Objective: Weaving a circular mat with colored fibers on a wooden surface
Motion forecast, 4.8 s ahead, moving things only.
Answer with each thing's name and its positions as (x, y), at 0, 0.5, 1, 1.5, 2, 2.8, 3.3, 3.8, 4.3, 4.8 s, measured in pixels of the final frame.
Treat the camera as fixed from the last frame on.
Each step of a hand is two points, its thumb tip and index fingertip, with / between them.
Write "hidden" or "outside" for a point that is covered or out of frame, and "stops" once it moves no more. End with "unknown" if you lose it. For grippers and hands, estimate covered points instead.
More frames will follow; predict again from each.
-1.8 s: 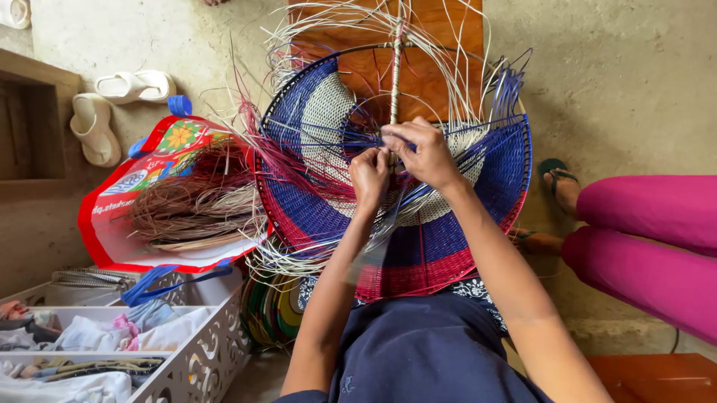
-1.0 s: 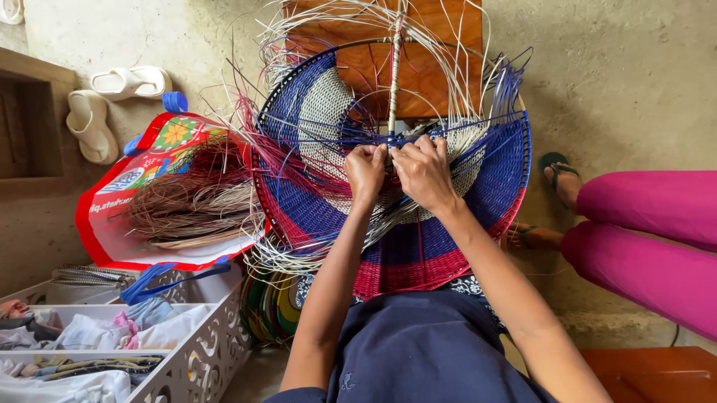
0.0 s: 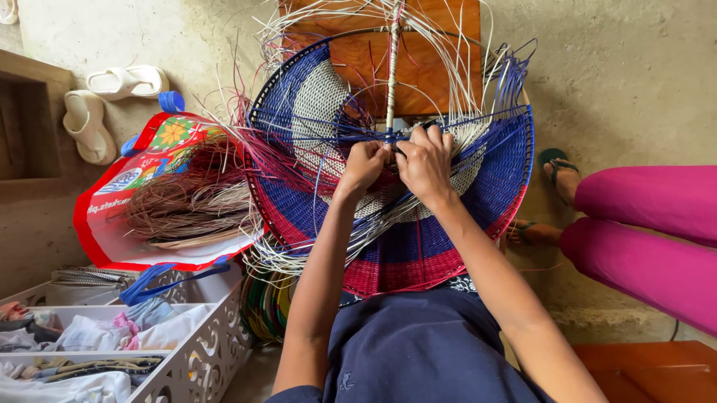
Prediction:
left hand: (390, 148)/(393, 155) (395, 149)/(387, 145) (382, 143)/(375, 147) (385, 144)/(376, 146) (368, 152)/(361, 139) (386, 152)/(385, 150) (384, 155)/(380, 148) (382, 156)/(381, 150) stops
right hand: (397, 155)/(399, 148) (395, 147)/(397, 150) (395, 151)/(391, 147) (394, 149)/(392, 148) (390, 146)/(387, 147) (392, 147)/(385, 147) (391, 152)/(384, 146) (389, 153)/(388, 146) (396, 147)/(393, 148) (459, 150)/(451, 162)

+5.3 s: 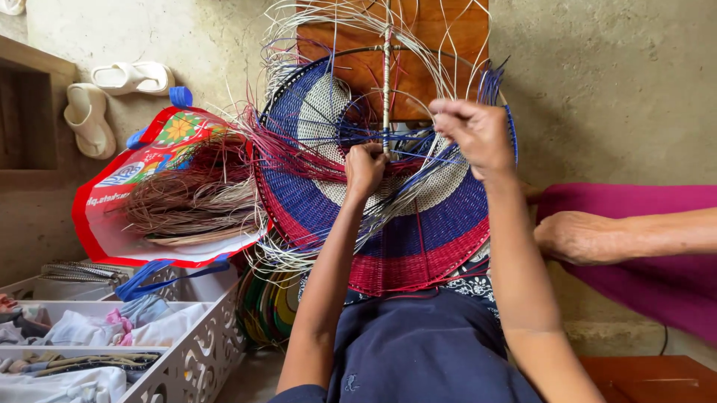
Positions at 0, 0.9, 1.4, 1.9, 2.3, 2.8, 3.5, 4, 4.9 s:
right hand: (435, 118)/(433, 102) (404, 157)/(404, 158) (402, 160)/(400, 161) (399, 159)/(399, 160) (396, 158)/(397, 159) (399, 160)/(400, 161) (397, 161)/(399, 164) (395, 161)/(396, 163) (384, 152)/(383, 150)

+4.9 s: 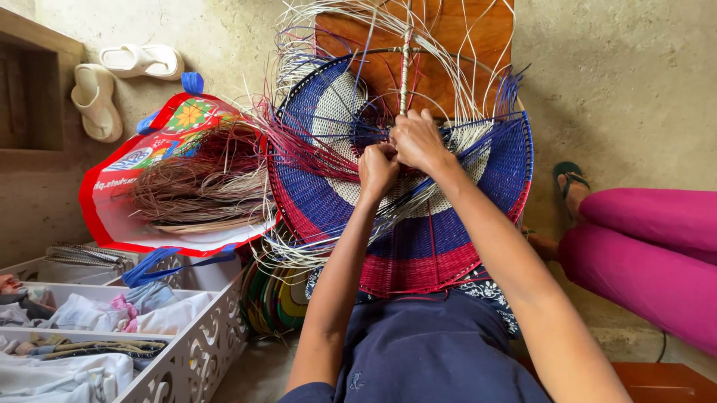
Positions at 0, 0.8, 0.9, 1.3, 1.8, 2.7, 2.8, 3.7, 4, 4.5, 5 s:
round woven mat with red, blue and cream fibers: (400, 181) (406, 186) (405, 186) (405, 186) (406, 185) (415, 181) (416, 180) (405, 186) (397, 185) (389, 188) (393, 190)
left hand: (398, 155)/(398, 152) (407, 163)/(405, 160) (407, 163)/(407, 160) (409, 160)/(405, 160) (404, 154)/(404, 160) (408, 161)/(401, 166) (408, 160)/(401, 168) (404, 151)/(402, 161) (396, 146)/(392, 157) (383, 149)/(379, 151) (431, 210)/(429, 195)
right hand: (399, 149)/(399, 147) (285, 107)/(289, 101) (311, 97)/(303, 76) (386, 144)/(389, 145) (387, 144)/(391, 141) (370, 118)/(373, 125) (369, 117)/(372, 124) (427, 84)/(426, 77) (463, 138)/(460, 133) (511, 136)/(502, 128) (491, 176)/(492, 154)

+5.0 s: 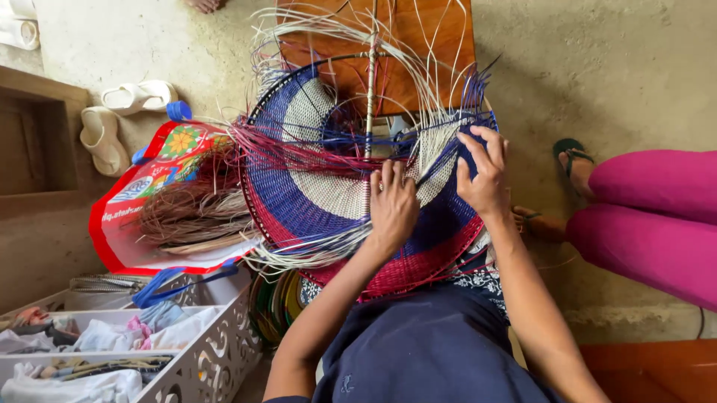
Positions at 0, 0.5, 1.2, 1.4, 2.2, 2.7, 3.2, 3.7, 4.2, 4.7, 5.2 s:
round woven mat with red, blue and cream fibers: (370, 185) (372, 187) (373, 185) (372, 184) (364, 182) (367, 182) (364, 181) (358, 169) (352, 173) (366, 174) (366, 175)
left hand: (413, 199)/(408, 185) (427, 240)/(428, 234) (453, 324)/(448, 279) (407, 220)/(402, 217) (472, 182)/(459, 186) (468, 251)/(497, 205) (424, 134)/(411, 142) (410, 120)/(405, 123) (399, 122)/(397, 126) (418, 127)/(413, 133) (418, 126)/(413, 132)
right hand: (462, 158)/(458, 136) (401, 203)/(390, 204) (468, 159)/(433, 138) (412, 212)/(423, 198) (627, 192)/(614, 210) (528, 245)/(562, 234) (497, 120)/(496, 110) (493, 168)/(493, 140) (488, 134)/(478, 103) (428, 143)/(434, 133) (433, 123)/(436, 127)

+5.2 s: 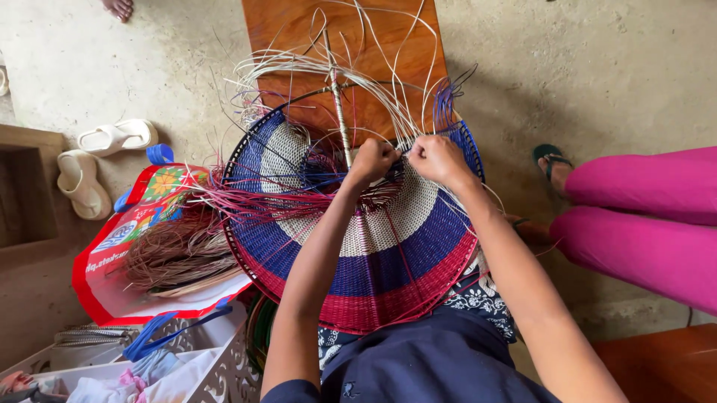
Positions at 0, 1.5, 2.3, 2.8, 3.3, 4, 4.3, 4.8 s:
left hand: (398, 154)/(394, 159) (401, 155)/(396, 161) (402, 149)/(398, 152) (401, 147)/(398, 150) (402, 148)/(396, 150) (408, 150)/(405, 154) (393, 143)/(388, 148) (409, 173)/(404, 172)
right hand: (412, 154)/(416, 157) (398, 135)/(402, 132) (398, 138)/(398, 137) (387, 117)/(389, 116) (407, 159)/(413, 161) (411, 128)/(411, 126) (395, 124)/(396, 123) (406, 144)/(408, 146)

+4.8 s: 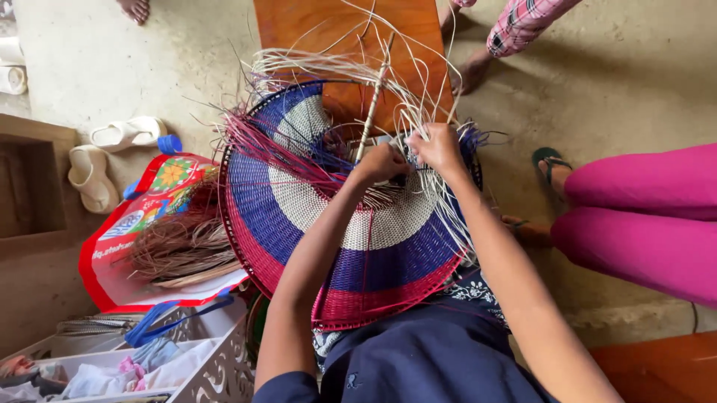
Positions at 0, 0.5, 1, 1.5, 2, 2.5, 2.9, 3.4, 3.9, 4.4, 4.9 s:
right hand: (409, 138)/(411, 140) (409, 185)/(419, 182) (427, 177)/(426, 168) (421, 191)/(430, 188) (415, 132)/(414, 123) (418, 166)/(419, 170) (423, 155)/(424, 152) (418, 167)/(419, 167) (400, 188)/(425, 195) (421, 166)/(426, 184) (411, 134)/(414, 113)

